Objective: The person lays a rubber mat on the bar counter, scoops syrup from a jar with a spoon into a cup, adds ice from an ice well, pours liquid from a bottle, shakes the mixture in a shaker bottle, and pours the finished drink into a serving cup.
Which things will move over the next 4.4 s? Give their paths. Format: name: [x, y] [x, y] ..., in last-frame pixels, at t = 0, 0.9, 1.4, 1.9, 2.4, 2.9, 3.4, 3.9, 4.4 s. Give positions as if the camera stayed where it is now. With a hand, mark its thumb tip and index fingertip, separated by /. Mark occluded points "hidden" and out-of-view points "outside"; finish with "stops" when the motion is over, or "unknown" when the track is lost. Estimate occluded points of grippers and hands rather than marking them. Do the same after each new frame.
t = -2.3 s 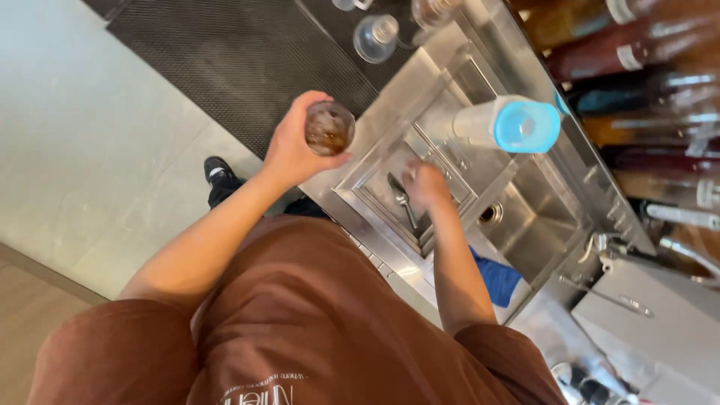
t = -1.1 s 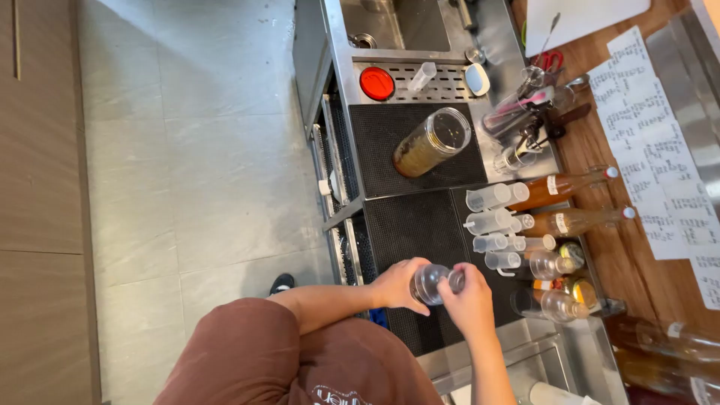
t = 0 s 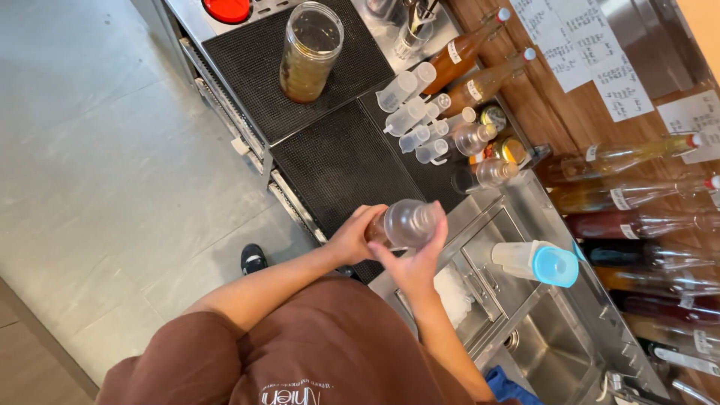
clear plastic shaker cup: [388, 228] [354, 190] [307, 179] [384, 163] [376, 137] [310, 116] [283, 89] [315, 126] [268, 77]
clear domed shaker strainer lid: [411, 224] [422, 148] [328, 151] [452, 137] [428, 130] [364, 79] [363, 46] [399, 101] [307, 23]
small clear shaker cap: [425, 218] [456, 117] [343, 128] [476, 129] [446, 137] [383, 79] [392, 50] [428, 103] [337, 23]
left hand: [387, 256]/[387, 207] outside outside [219, 178]/[210, 159] [227, 84]/[232, 71] [226, 56]/[233, 50] [233, 42]/[240, 43] [234, 63]/[259, 58] [227, 109]/[289, 32]
right hand: [373, 247]/[438, 209] [404, 178]/[442, 95] [361, 151]/[336, 111] [441, 169]/[433, 124] [414, 152]/[413, 126] [347, 123]/[371, 109] [323, 105]/[383, 103] [389, 130]/[405, 132] [259, 77]/[335, 82]

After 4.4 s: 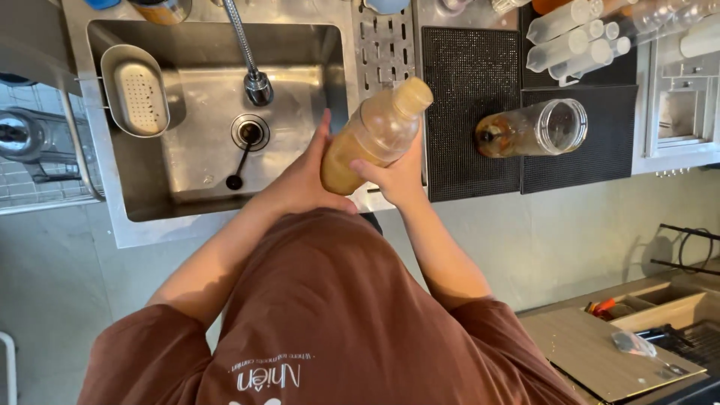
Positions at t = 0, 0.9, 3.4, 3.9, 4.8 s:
clear plastic shaker cup: [353, 155] [357, 155] [393, 176] [376, 162] [422, 172]
clear domed shaker strainer lid: [390, 118] [359, 143] [394, 166] [428, 147] [436, 164]
small clear shaker cap: [413, 96] [324, 84] outside [352, 225] [474, 141]
left hand: [354, 203]/[328, 108] [342, 123]/[331, 83] outside/[434, 374] [376, 258]/[329, 184] [482, 404]/[528, 387]
right hand: [356, 165]/[395, 105] [338, 184]/[366, 122] [369, 198]/[409, 135] [372, 191]/[414, 125] [402, 187]/[453, 138]

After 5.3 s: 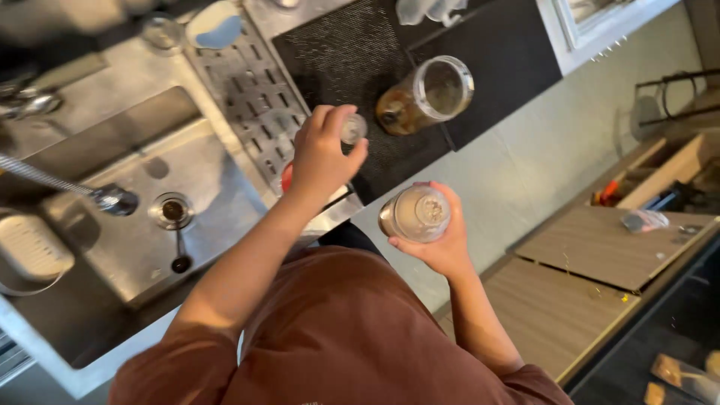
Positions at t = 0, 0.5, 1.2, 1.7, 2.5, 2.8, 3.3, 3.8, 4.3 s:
clear plastic shaker cup: [403, 217] [431, 188] [359, 229] [320, 226] [310, 207] [305, 122] [312, 194] [396, 220] [443, 194]
clear domed shaker strainer lid: [424, 213] [462, 178] [386, 224] [386, 140] [376, 146] stops
small clear shaker cap: [352, 128] [368, 137] [368, 137] [368, 137] hidden hidden hidden hidden hidden
long-handled dark measuring spoon: hidden hidden hidden hidden [470, 163] [437, 96] [444, 102] [451, 108] hidden
left hand: [365, 144]/[355, 111] [402, 218]/[397, 147] [375, 253]/[350, 192] [348, 251]/[305, 205] [354, 213]/[301, 186] [346, 132]/[286, 113] [349, 186]/[294, 176] [407, 226]/[377, 193] [440, 221]/[436, 174]
right hand: [392, 239]/[433, 182] [427, 223]/[456, 153] [392, 259]/[363, 189] [391, 164]/[384, 109] [442, 168]/[442, 163] [453, 109]/[450, 102] [438, 126]/[435, 125] [481, 106]/[474, 102] [464, 107]/[461, 107]

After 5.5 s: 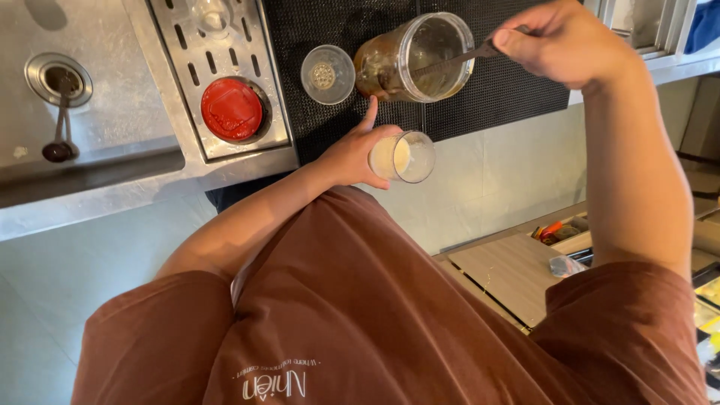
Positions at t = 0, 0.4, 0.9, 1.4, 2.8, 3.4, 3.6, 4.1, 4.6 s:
clear plastic shaker cup: [401, 158] [396, 150] [393, 87] [394, 81] [428, 92] [254, 136] [202, 147] [160, 137] [104, 141]
clear domed shaker strainer lid: [327, 74] [327, 74] [327, 74] [327, 74] [327, 74] [327, 74] [345, 72] [275, 103] outside
long-handled dark measuring spoon: [464, 57] [500, 66] [525, 101] [501, 148] [527, 118] [418, 151] hidden hidden hidden
left hand: [384, 189]/[400, 133] [384, 189]/[389, 120] [394, 130]/[371, 56] [398, 125]/[378, 49] [417, 128]/[409, 53] [298, 152]/[233, 114] [253, 161]/[178, 131] [183, 172]/[113, 107] [143, 170]/[81, 100]
right hand: [499, 46]/[493, 48] [562, 80]/[556, 90] [595, 135]/[584, 135] [544, 200]/[559, 190] [563, 158]/[549, 164] [395, 143]/[415, 112] [323, 116]/[372, 80] [313, 129]/[319, 88] [131, 156]/[120, 103]

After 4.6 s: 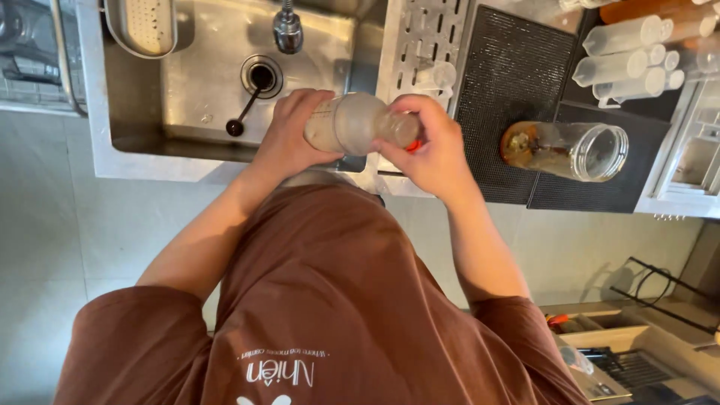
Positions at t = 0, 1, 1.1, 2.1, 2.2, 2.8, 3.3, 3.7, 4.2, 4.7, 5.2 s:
clear plastic shaker cup: [327, 126] [334, 111] [340, 106] [357, 113] [357, 114] [361, 143] [359, 129] [366, 129] [437, 131] [412, 99] [457, 125]
clear domed shaker strainer lid: [363, 124] [377, 91] [381, 90] [400, 84] [401, 87] [402, 132] [402, 104] [410, 98] [593, 78] [510, 29] [596, 38]
small clear shaker cap: [399, 129] [383, 84] [374, 84] [420, 71] [421, 73] [444, 85] [418, 90] [406, 71] [576, 68] [513, 14] [587, 28]
left hand: [338, 155]/[333, 94] [351, 145]/[340, 77] [354, 143]/[343, 75] [371, 152]/[355, 75] [371, 154]/[357, 78] [359, 180]/[369, 103] [366, 172]/[367, 95] [368, 177]/[370, 106] [289, 114]/[283, 88] [266, 333]/[282, 256] [242, 84]/[211, 32]
right hand: [376, 143]/[397, 107] [350, 123]/[404, 59] [340, 126]/[402, 66] [403, 96]/[426, 53] [406, 94]/[427, 56] [439, 112]/[445, 64] [357, 146]/[431, 63] [347, 145]/[425, 71] [484, 126]/[556, 76] [489, 79]/[501, 20] [562, 114]/[546, 40]

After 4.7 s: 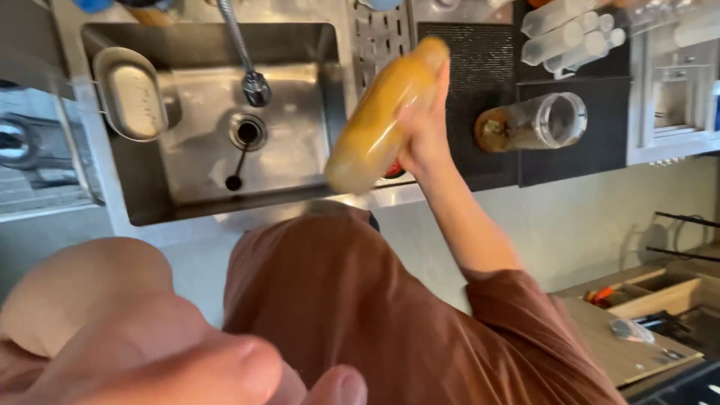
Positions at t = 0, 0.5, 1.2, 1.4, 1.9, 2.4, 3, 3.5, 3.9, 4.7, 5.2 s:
clear plastic shaker cup: [369, 137] [409, 151] [405, 109] [357, 155] [322, 150] [325, 171] [325, 182] [356, 146] [412, 106] [393, 160] [377, 187]
clear domed shaker strainer lid: [413, 77] [465, 78] [455, 34] [387, 93] [340, 101] [322, 159] [323, 175] [342, 155] [347, 139] [398, 151] [374, 179]
small clear shaker cap: [432, 51] [489, 51] [475, 8] [401, 64] [355, 72] [314, 83] [247, 102] [287, 158] [305, 154] [350, 231] hidden
left hand: [257, 370]/[255, 304] [213, 169]/[179, 139] [277, 183]/[269, 161] [294, 180]/[284, 154] [335, 195]/[291, 114] [334, 172]/[314, 128] [274, 130]/[245, 96] [295, 179]/[274, 138] [312, 177]/[296, 136] [368, 269]/[314, 201] outside
right hand: [426, 107]/[427, 55] [490, 124]/[463, 65] [467, 61]/[425, 33] [396, 108]/[425, 53] [319, 159]/[356, 84] [308, 199]/[317, 128] [313, 211]/[328, 143] [344, 172]/[351, 117] [379, 141]/[354, 109] [365, 196]/[409, 118] [358, 213]/[385, 146]

